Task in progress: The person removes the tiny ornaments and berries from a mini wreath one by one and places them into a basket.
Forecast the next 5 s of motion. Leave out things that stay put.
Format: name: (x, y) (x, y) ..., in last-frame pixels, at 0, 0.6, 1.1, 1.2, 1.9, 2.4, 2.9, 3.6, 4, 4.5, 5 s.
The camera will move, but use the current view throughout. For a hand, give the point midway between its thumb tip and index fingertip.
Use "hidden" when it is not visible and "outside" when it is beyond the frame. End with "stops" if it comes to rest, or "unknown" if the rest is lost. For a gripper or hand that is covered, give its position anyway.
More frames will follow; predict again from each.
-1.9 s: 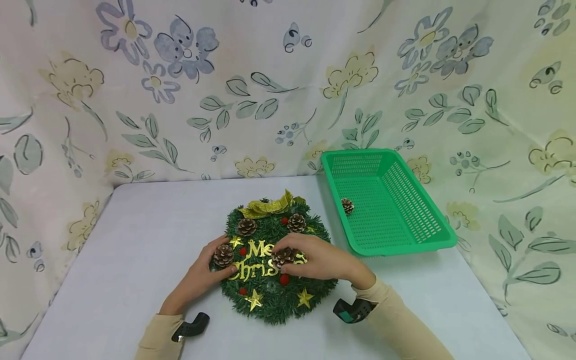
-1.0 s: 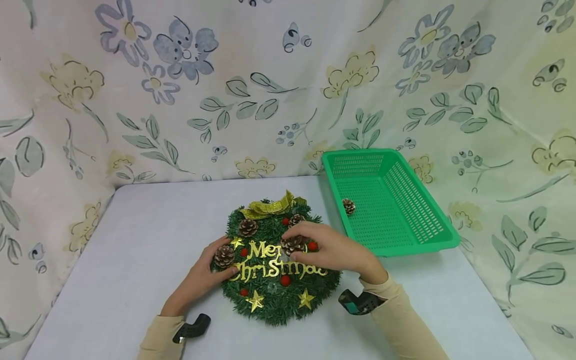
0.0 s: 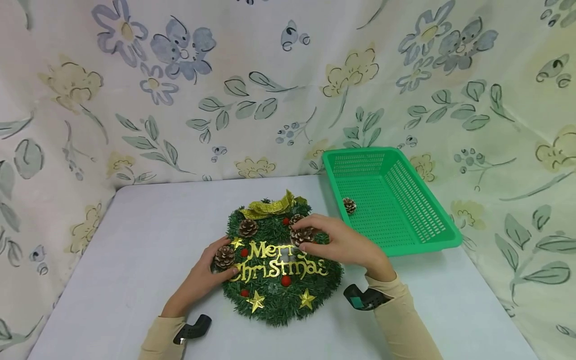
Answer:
brown pine cone: (301, 235) (310, 229) (317, 222) (319, 221) (336, 210) (346, 206) (354, 203) (361, 203) stops
right hand: (296, 239) (305, 230) (312, 224) (314, 222) (331, 212) (340, 207) (348, 203) (353, 202) stops

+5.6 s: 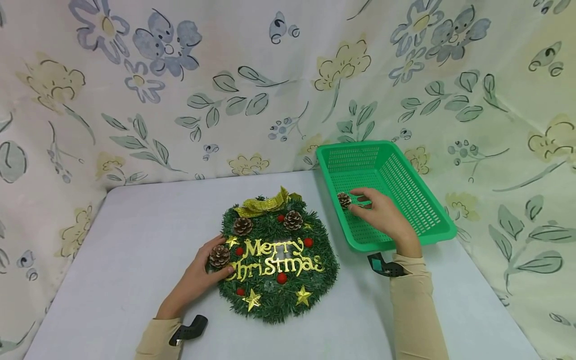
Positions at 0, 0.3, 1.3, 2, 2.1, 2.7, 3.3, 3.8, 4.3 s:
right hand: (350, 199) (350, 199) (342, 196) (326, 199) (323, 200) (307, 203) (292, 207) (287, 206) (286, 204)

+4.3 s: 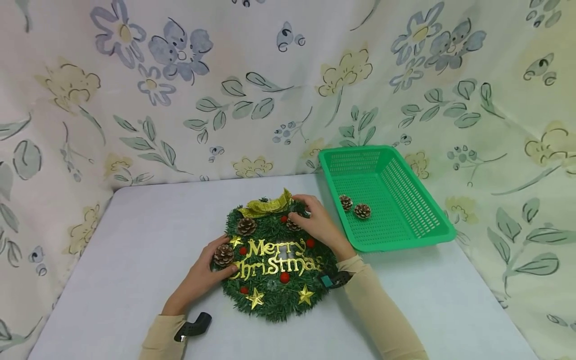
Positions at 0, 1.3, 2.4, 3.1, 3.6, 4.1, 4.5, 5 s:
right hand: (290, 205) (292, 213) (291, 220) stops

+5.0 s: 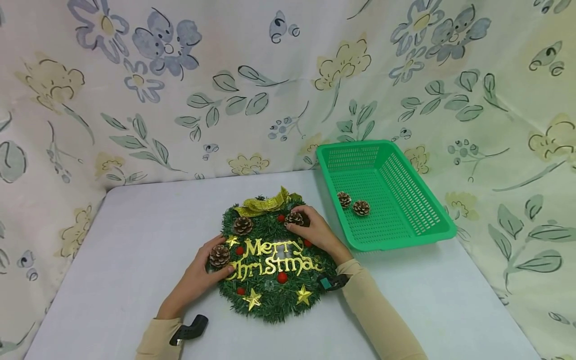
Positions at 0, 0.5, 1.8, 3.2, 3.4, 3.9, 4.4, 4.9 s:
brown pine cone: (293, 220) (293, 219) (286, 221) (289, 215) (291, 213) (297, 207) (302, 202) (308, 199)
right hand: (288, 219) (288, 220) (282, 219) (285, 214) (288, 212) (294, 206) (299, 202) (303, 199)

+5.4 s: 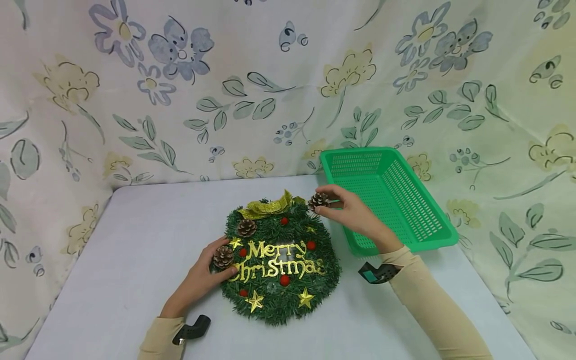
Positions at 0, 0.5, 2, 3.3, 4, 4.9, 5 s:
brown pine cone: (318, 203) (324, 202) (344, 196) (357, 190) (364, 186) (366, 181) (366, 181)
right hand: (315, 201) (321, 200) (341, 194) (355, 188) (363, 183) (363, 177) (363, 177)

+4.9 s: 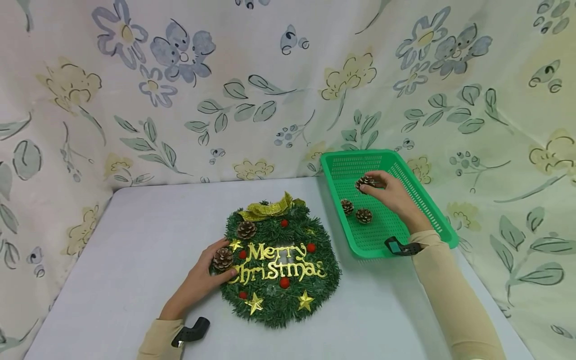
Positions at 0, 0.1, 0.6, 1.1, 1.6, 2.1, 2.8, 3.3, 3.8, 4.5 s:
brown pine cone: (366, 184) (366, 184) (368, 186) (369, 187) (369, 189) (369, 192) (366, 193) (355, 193) stops

